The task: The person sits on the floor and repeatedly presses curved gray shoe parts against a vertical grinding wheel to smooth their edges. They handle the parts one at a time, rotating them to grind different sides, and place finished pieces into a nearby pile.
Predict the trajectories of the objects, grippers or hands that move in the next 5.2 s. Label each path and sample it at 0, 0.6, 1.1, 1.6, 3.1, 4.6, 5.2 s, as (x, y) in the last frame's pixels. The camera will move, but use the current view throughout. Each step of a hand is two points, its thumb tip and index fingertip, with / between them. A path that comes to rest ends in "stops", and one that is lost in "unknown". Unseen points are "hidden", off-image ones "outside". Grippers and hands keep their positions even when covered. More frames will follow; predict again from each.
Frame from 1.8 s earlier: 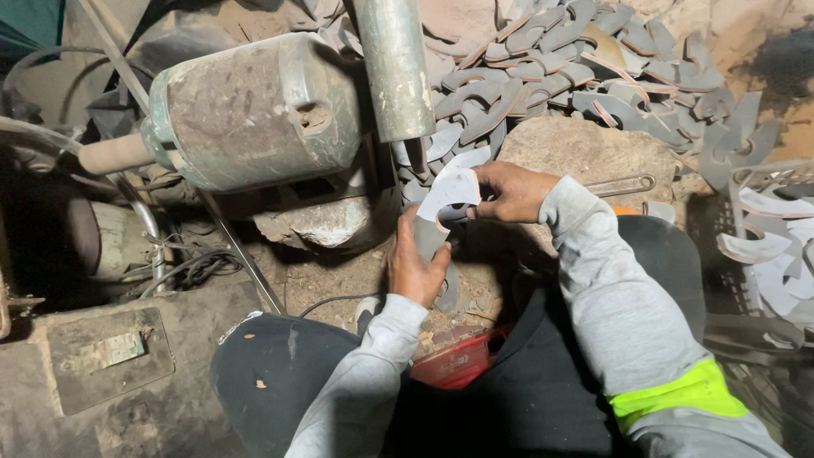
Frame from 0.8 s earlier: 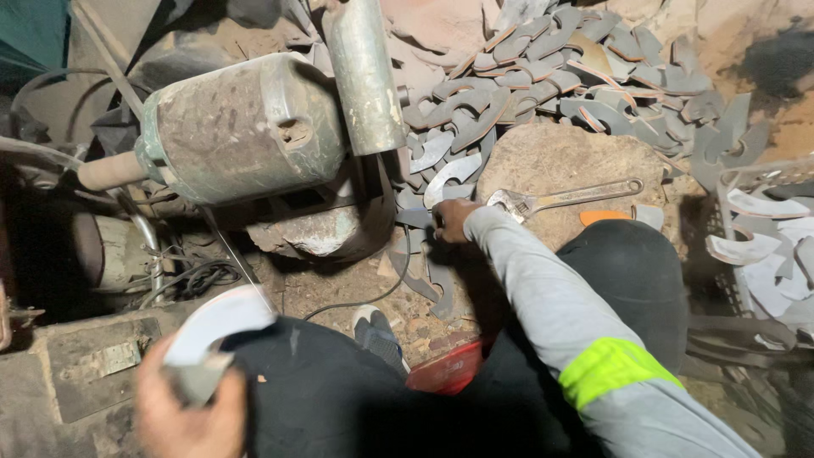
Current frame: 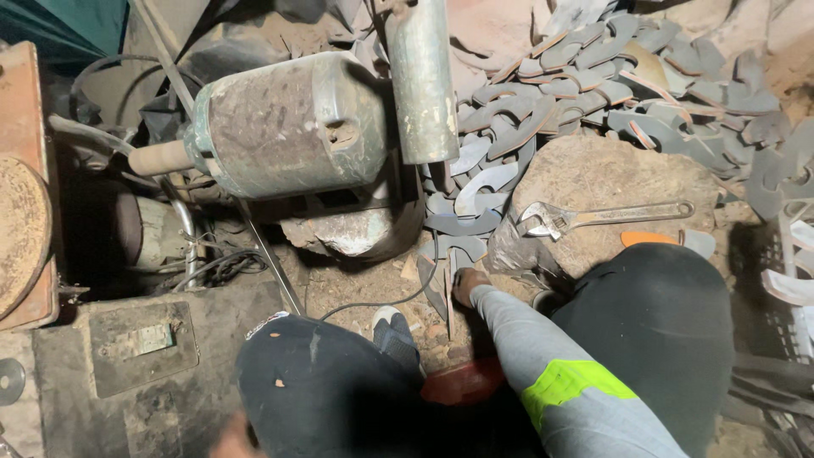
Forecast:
curved gray and white shoe part: (449, 288) (456, 282) (494, 197) (482, 188) (485, 182) (482, 165) (478, 192)
left hand: (256, 424)/(245, 389) (466, 287)/(455, 261) (492, 262)/(491, 255) (479, 242)/(491, 254) (482, 240)/(495, 250) (544, 228)/(552, 234) (477, 226)/(496, 232)
right hand: (447, 283)/(453, 273) (439, 271)/(454, 236) (493, 168)/(489, 154) (475, 154)/(476, 150) (471, 149)/(479, 150) (477, 151)/(480, 138) (467, 135)/(478, 125)

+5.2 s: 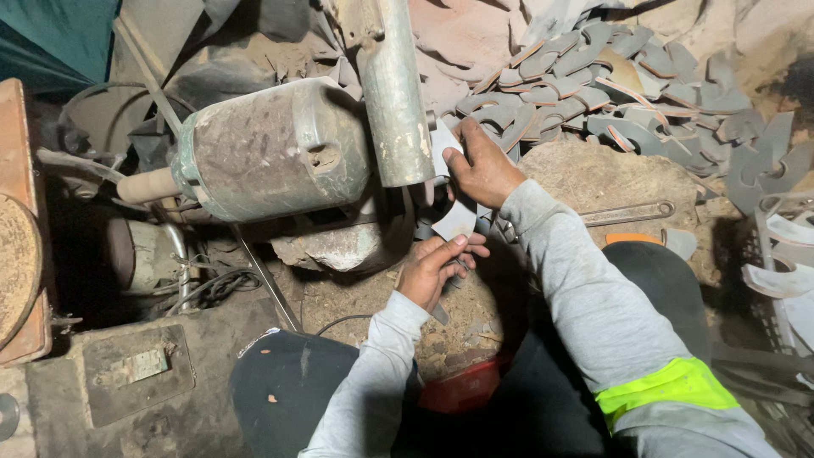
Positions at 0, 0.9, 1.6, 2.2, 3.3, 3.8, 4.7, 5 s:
curved gray and white shoe part: (458, 207) (459, 212) (458, 210) (461, 218) (468, 213) (486, 232) (486, 210) (488, 218)
left hand: (460, 240)/(479, 244) (492, 240)/(506, 240) (492, 233)/(509, 232) (477, 260)/(473, 244) (464, 260)/(459, 250) (473, 251)/(478, 245) (514, 238)/(526, 244) (518, 260)/(520, 255)
right hand: (446, 151)/(456, 141) (455, 177)/(464, 184) (448, 170)/(464, 177) (466, 198)/(459, 194) (490, 201)/(481, 172) (480, 220)/(461, 210) (447, 168)/(450, 166) (458, 189)/(460, 197)

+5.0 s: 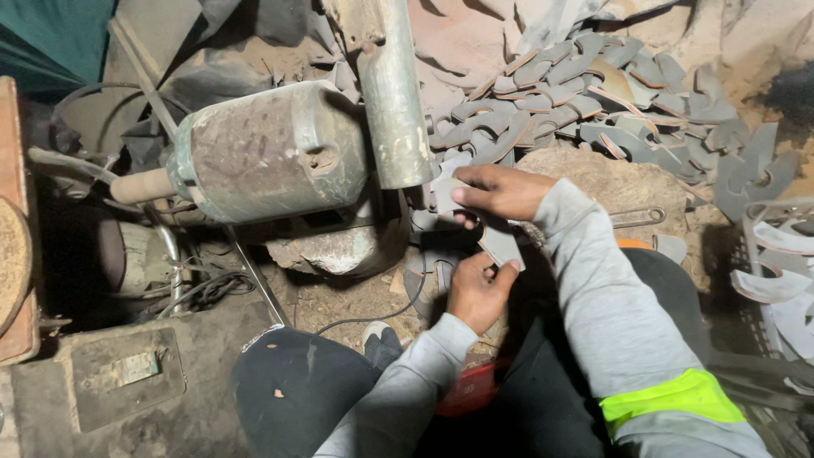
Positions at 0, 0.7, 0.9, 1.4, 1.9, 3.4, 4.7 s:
curved gray and white shoe part: (483, 221) (480, 216) (482, 218) (483, 224) (480, 222) (451, 166) (441, 150)
left hand: (513, 264)/(515, 258) (508, 245)/(517, 249) (512, 252)/(522, 256) (507, 265)/(510, 260) (506, 257)/(484, 236) (545, 143)/(557, 126) (459, 205)/(469, 204)
right hand: (454, 193)/(456, 201) (441, 167)/(443, 166) (442, 174)/(443, 176) (453, 185)/(450, 197) (457, 180)/(469, 171) (450, 162)/(462, 159) (441, 150)/(451, 146)

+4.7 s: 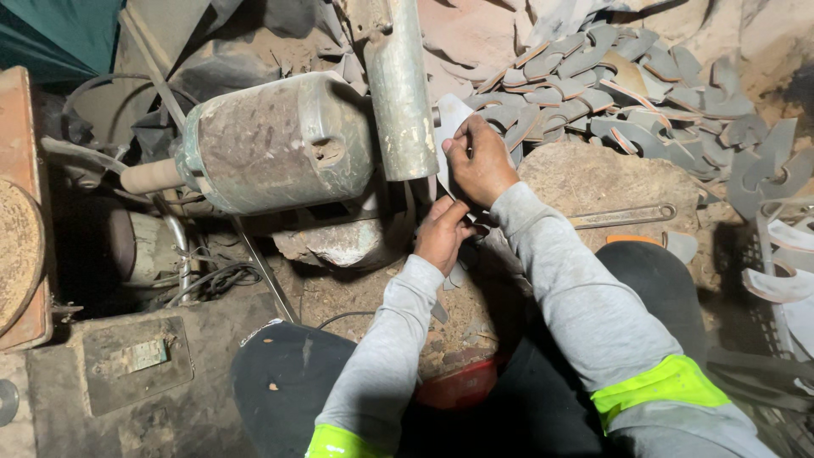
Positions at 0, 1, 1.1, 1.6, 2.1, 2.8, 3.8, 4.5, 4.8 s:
curved gray and white shoe part: (448, 142) (481, 178) (471, 175) (450, 169) (449, 168) (475, 201) (477, 210) (450, 170) (443, 164)
left hand: (466, 198)/(475, 198) (513, 227)/(517, 228) (506, 222)/(511, 226) (479, 205)/(487, 217) (476, 207)/(484, 215) (473, 247)/(470, 228) (460, 257)/(445, 229) (462, 220)/(455, 202) (452, 212)/(453, 206)
right hand: (448, 143)/(458, 138) (491, 167)/(486, 172) (476, 169)/(480, 171) (448, 153)/(459, 157) (447, 149)/(459, 155) (491, 179)/(493, 196) (497, 189)/(481, 190) (456, 185)/(456, 158) (447, 178)/(451, 149)

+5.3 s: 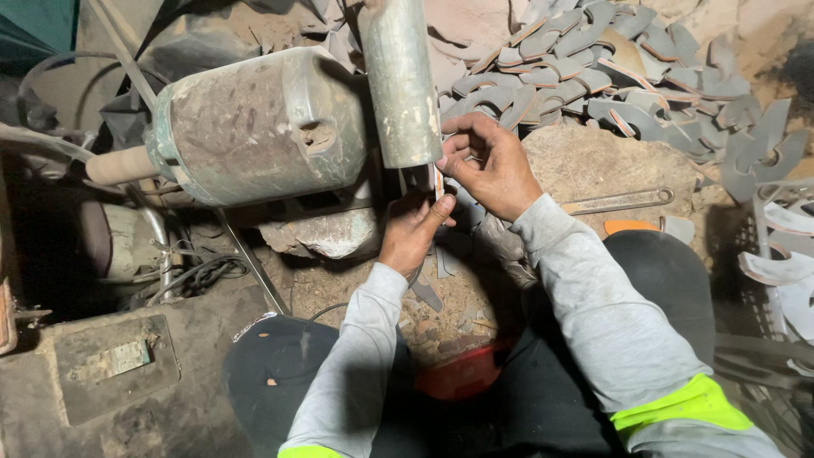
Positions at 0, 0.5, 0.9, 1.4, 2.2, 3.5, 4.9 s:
curved gray and white shoe part: (438, 176) (438, 181) (439, 195) (466, 203) (439, 191) (460, 221) (444, 207)
left hand: (450, 197)/(452, 192) (449, 209)/(448, 188) (459, 241)/(459, 215) (461, 252)/(437, 213) (455, 228)/(455, 207) (440, 259)/(427, 223) (473, 265)/(466, 235)
right hand: (441, 163)/(444, 130) (438, 171)/(440, 140) (445, 206)/(445, 176) (478, 231)/(464, 201) (443, 185)/(443, 163) (472, 244)/(455, 212) (453, 220)/(454, 201)

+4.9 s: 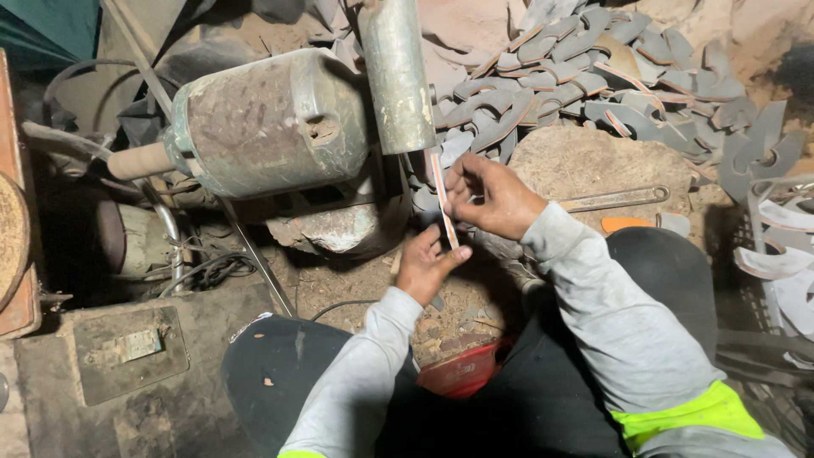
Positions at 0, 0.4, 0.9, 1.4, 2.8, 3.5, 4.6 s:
curved gray and white shoe part: (441, 197) (471, 193) (452, 180) (435, 176) (439, 196) (435, 178) (438, 192)
left hand: (469, 254)/(463, 225) (464, 250)/(440, 208) (467, 228)/(441, 189) (447, 207)/(446, 180) (453, 244)/(448, 219) (445, 213)/(444, 187) (451, 237)/(448, 210)
right hand: (450, 209)/(450, 191) (489, 209)/(468, 151) (465, 187)/(473, 153) (441, 172)/(443, 155) (441, 212)/(441, 196) (439, 175)/(440, 156) (440, 197)/(442, 181)

